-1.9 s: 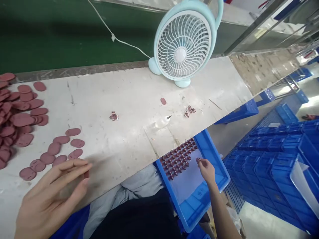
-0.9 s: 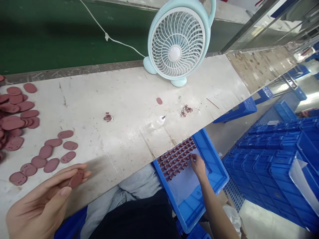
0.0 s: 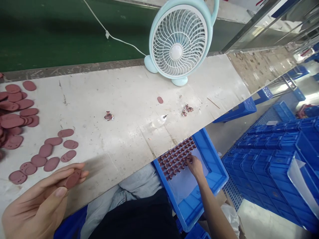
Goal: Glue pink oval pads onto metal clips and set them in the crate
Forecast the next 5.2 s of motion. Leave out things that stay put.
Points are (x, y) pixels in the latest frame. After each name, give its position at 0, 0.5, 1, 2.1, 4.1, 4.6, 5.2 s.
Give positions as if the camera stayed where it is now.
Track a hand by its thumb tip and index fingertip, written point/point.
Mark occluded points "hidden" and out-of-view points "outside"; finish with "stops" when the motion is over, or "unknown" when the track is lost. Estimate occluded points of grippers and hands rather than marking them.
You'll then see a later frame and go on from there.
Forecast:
clear plastic glue bottle: (159, 122) (159, 122) (159, 122) (144, 168) (154, 169) (150, 125) (150, 125)
pink oval pad: (73, 179) (67, 183) (100, 187) (101, 185) (91, 197) (65, 191) outside
left hand: (69, 180)/(70, 173) (63, 183)/(64, 176) (94, 191)/(100, 181) (94, 188)/(100, 184) (89, 199)/(93, 185) (58, 196)/(68, 181) unknown
right hand: (186, 159)/(188, 156) (191, 152)/(192, 152) (165, 117)/(150, 117) (123, 174)/(123, 164) (127, 177)/(123, 167) (142, 127)/(136, 124) outside

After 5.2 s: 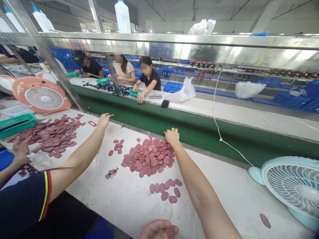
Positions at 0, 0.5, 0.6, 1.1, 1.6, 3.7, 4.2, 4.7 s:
pink oval pad: (170, 233) (170, 222) (177, 230) outside outside outside outside hidden
metal clip: (170, 161) (184, 203) (192, 235) outside outside outside outside hidden
pink oval pad: (152, 189) (152, 189) (152, 189) (152, 189) (152, 189) hidden hidden (160, 222)
left hand: (156, 192)/(165, 190) (169, 223)/(171, 217) (175, 231)/(177, 223) outside outside unknown
right hand: (165, 129)/(167, 128) (182, 196)/(182, 196) (192, 233)/(191, 232) outside outside outside outside outside

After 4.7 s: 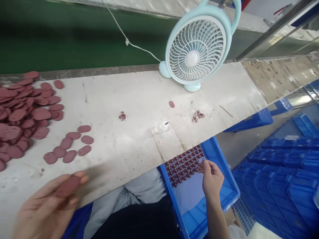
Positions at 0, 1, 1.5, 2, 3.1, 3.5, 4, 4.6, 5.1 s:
clear plastic glue bottle: (161, 127) (159, 178) (157, 181) (156, 185) (157, 189) (174, 142) (163, 128) stops
pink oval pad: (68, 186) (113, 188) (105, 191) (107, 192) (108, 192) (103, 191) (91, 190) (85, 195) (94, 193)
metal clip: (123, 116) (123, 116) (123, 116) (123, 116) (123, 116) (123, 116) (123, 116) (117, 177) (113, 183)
left hand: (75, 183)/(76, 176) (109, 191)/(120, 176) (101, 194)/(115, 176) (101, 196)/(116, 177) (104, 194)/(116, 177) (100, 191)/(110, 177) (87, 190)/(97, 178) (81, 200)/(91, 184) (94, 200)/(93, 202)
right hand: (204, 161)/(201, 162) (134, 186)/(133, 172) unknown

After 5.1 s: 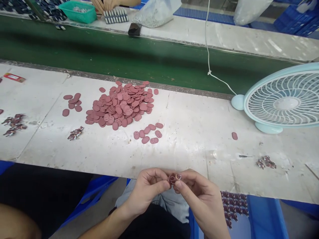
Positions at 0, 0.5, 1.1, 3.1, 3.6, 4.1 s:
pink oval pad: (172, 179) (174, 180) (191, 181) (237, 226) hidden hidden
metal clip: (176, 179) (178, 179) (197, 183) (240, 228) hidden hidden
left hand: (171, 184)/(169, 184) (171, 184)/(170, 187) (156, 162)/(159, 154) unknown
right hand: (176, 182)/(175, 177) (177, 182)/(177, 180) (200, 182)/(199, 177) (237, 224)/(240, 224) (270, 225)/(265, 220) (234, 159)/(218, 148)

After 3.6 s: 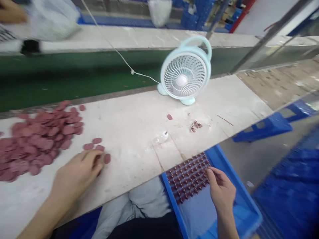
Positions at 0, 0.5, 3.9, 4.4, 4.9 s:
clear plastic glue bottle: (161, 138) (161, 138) (127, 186) (126, 188) (126, 189)
pink oval pad: hidden (73, 185) (97, 192) (94, 194) (95, 194)
left hand: (100, 159)/(100, 156) (63, 183)/(75, 173) (93, 193)/(100, 183) (88, 197)/(99, 184) (88, 199)/(98, 186)
right hand: (209, 170)/(208, 168) (169, 137)/(155, 134) (109, 194)/(115, 176) unknown

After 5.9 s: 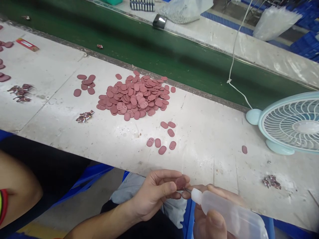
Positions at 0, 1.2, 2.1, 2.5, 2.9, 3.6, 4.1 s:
clear plastic glue bottle: (230, 214) (230, 166) hidden hidden (215, 158) stops
pink oval pad: (180, 182) (173, 175) (149, 146) (135, 129) (141, 138) (163, 165) (175, 173)
metal clip: (100, 46) (100, 46) (100, 46) (111, 53) (125, 63) (175, 164) (182, 173)
left hand: (178, 184)/(181, 175) (171, 176)/(175, 168) (90, 130)/(88, 115) unknown
right hand: (212, 206)/(215, 190) (238, 168)/(233, 160) (130, 54)/(134, 56) (117, 47)/(123, 45) (138, 83)/(140, 82) (171, 168)/(168, 159) (181, 177)/(178, 171)

